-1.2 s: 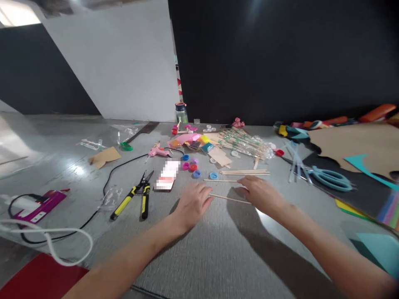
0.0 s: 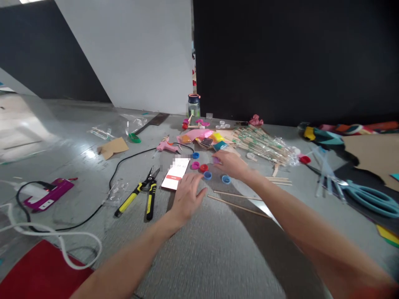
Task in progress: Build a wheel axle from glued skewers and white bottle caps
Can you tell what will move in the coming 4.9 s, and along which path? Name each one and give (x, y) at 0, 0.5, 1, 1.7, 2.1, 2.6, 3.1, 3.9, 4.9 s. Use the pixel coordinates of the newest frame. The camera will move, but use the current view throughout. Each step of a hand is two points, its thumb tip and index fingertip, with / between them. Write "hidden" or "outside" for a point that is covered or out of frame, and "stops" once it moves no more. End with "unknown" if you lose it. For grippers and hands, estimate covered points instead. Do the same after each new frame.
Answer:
white bottle cap: hidden hidden hidden hidden (246, 188) (244, 193) (248, 196) (248, 199) (220, 214)
white bottle cap: hidden hidden (290, 148) (289, 142) (250, 188) (254, 190) (251, 196) (253, 199) (224, 216)
left hand: (204, 187)/(205, 177) (211, 176)/(212, 170) (228, 170)/(228, 164) (235, 181)/(239, 174) (253, 196)/(257, 184) (253, 195)/(247, 191) (253, 197)/(251, 190) (260, 201)/(254, 194) (231, 221)/(226, 207)
right hand: (212, 166)/(211, 159) (221, 171)/(220, 165) (280, 154)/(283, 148) (281, 143)/(282, 140) (248, 188)/(243, 184) (250, 193)/(247, 186) (247, 201)/(245, 193) (251, 205)/(248, 197) (237, 195)/(233, 192)

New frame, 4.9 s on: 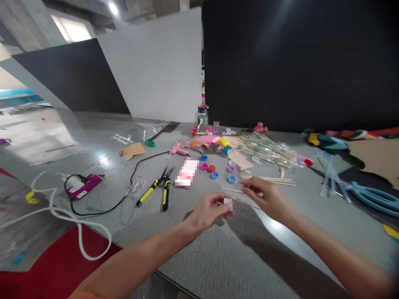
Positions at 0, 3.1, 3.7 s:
white bottle cap: (227, 203) (231, 213) (230, 208)
white bottle cap: (230, 204) (235, 214) (239, 213)
pink hot glue gun: (179, 150) (320, 222) (308, 218)
left hand: (236, 205)/(232, 198) (237, 219)/(242, 216) (234, 216)/(234, 206)
right hand: (242, 187)/(239, 186) (338, 234)/(298, 234) (322, 228)/(290, 231)

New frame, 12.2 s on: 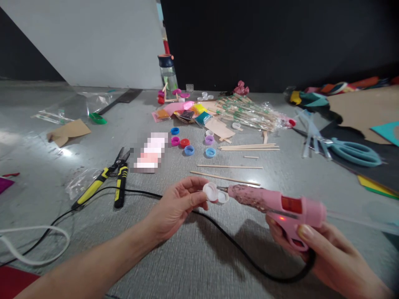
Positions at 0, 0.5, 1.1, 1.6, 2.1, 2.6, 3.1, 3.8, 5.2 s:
pink hot glue gun: (282, 208) (284, 210) (283, 210) (278, 206) (288, 208) (285, 209) (285, 206) (294, 215) (296, 214)
left hand: (212, 193)/(211, 186) (216, 198)/(215, 191) (216, 197)/(215, 189) (216, 194)/(214, 185) (218, 199)/(216, 185) (214, 198)/(214, 186) (210, 191)/(208, 184) (215, 195)/(213, 188) (215, 203)/(217, 192)
right hand: (293, 226)/(284, 244) (296, 226)/(284, 245) (296, 228)/(286, 247) (292, 221)/(282, 239) (299, 226)/(282, 241) (298, 224)/(284, 243) (300, 224)/(288, 234) (308, 233)/(294, 253) (308, 230)/(296, 253)

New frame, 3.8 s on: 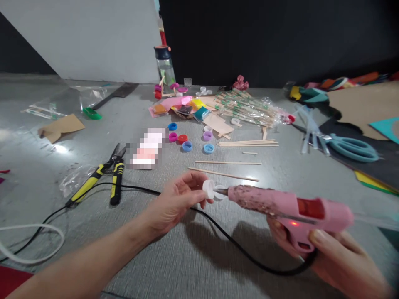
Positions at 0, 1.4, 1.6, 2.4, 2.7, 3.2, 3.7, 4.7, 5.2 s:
pink hot glue gun: (293, 211) (294, 211) (289, 209) (288, 211) (288, 215) (290, 220) (294, 223) (294, 214) (294, 220)
right hand: (307, 230)/(292, 249) (306, 227)/(294, 248) (304, 228)/(293, 247) (299, 226)/(292, 249) (301, 233)/(286, 251) (303, 239)/(288, 257) (281, 227)/(253, 214) (308, 231)/(297, 254) (311, 240)/(295, 257)

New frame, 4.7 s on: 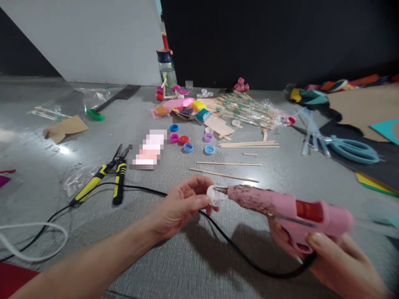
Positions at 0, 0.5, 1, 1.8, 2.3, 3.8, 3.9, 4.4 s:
white bottle cap: (214, 195) (213, 193) (137, 146) (80, 150) (173, 190) (217, 218) stops
white bottle cap: (223, 195) (223, 195) (223, 195) (225, 189) (226, 186) (223, 226) stops
pink hot glue gun: (293, 213) (293, 219) (223, 196) (169, 179) hidden (171, 181) stops
left hand: (216, 199)/(216, 188) (213, 196)/(214, 185) (135, 151)/(133, 138) (86, 158)/(78, 139) (169, 201)/(178, 177) (221, 232)/(219, 208) (221, 231)/(219, 207) (219, 236)/(218, 210)
right hand: (307, 230)/(296, 254) (310, 239)/(295, 257) unknown

